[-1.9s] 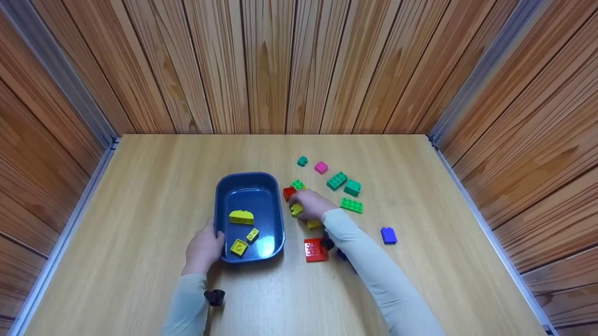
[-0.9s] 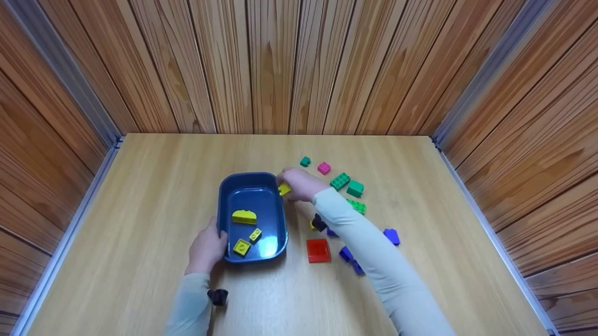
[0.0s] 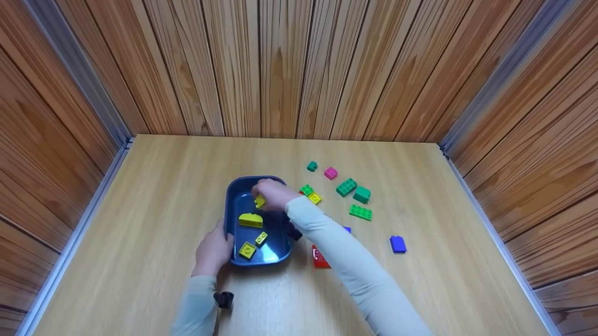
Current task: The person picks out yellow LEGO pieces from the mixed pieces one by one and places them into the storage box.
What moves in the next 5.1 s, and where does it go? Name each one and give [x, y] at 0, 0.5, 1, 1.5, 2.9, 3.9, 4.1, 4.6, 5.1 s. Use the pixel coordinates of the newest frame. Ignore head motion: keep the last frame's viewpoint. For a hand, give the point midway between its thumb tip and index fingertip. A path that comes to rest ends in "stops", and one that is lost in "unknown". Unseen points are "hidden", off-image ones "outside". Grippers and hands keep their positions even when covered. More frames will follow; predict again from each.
yellow LEGO block: [260, 201] [260, 204] [263, 205] [265, 212] stops
right hand: [261, 203] [261, 206] [263, 207] [265, 209] [301, 200] [327, 218] [324, 222] [320, 230] [320, 233]

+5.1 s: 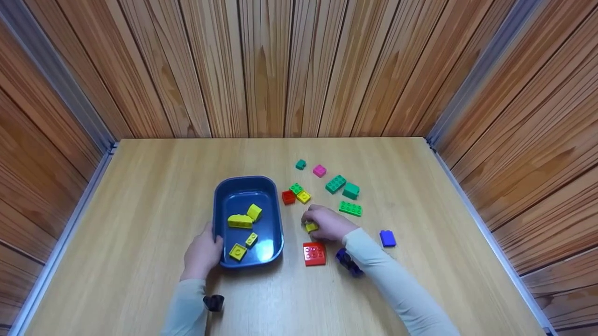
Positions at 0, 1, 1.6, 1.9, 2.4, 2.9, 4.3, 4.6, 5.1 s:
small narrow yellow LEGO brick: [312, 227] [311, 228] [313, 223] [316, 217] [314, 206] [304, 198] [240, 221] [237, 225] [235, 229]
right hand: [309, 231] [310, 233] [312, 227] [314, 222] [313, 210] [303, 204] [240, 225] [236, 231] [234, 235]

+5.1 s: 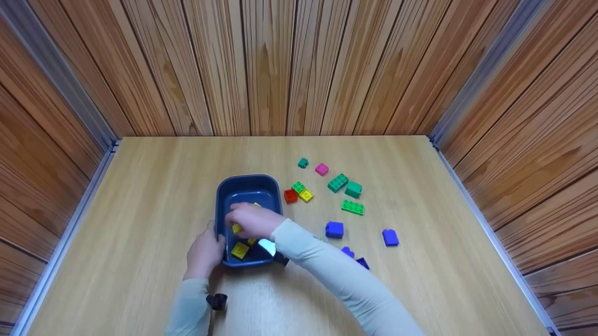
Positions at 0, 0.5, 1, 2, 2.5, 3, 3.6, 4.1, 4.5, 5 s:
right hand: [236, 233] [235, 235] [238, 235] [262, 215] [281, 204] [302, 196] [322, 197] [326, 199] [318, 198] [307, 196]

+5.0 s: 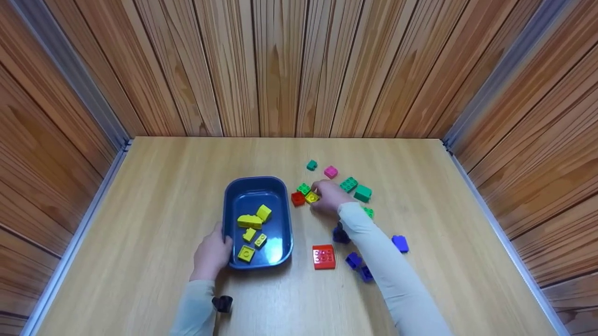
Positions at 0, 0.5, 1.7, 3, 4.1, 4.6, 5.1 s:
square yellow LEGO brick: [312, 197] [310, 201] [317, 203] [313, 192] [273, 205] [251, 219] [240, 225]
right hand: [315, 199] [312, 203] [316, 205] [313, 195] [273, 211] [252, 223] [241, 229]

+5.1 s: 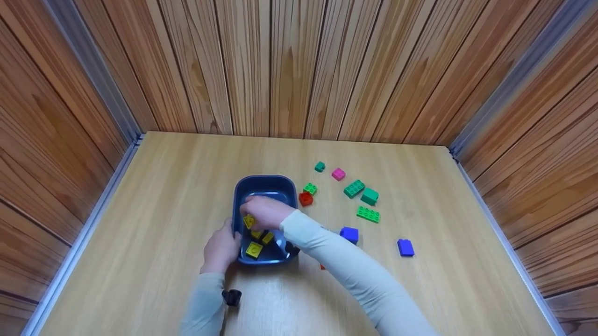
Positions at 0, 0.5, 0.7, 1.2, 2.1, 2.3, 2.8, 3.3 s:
right hand: [250, 225] [244, 229] [244, 229] [244, 230] [249, 228] [251, 228] [260, 223] [289, 210]

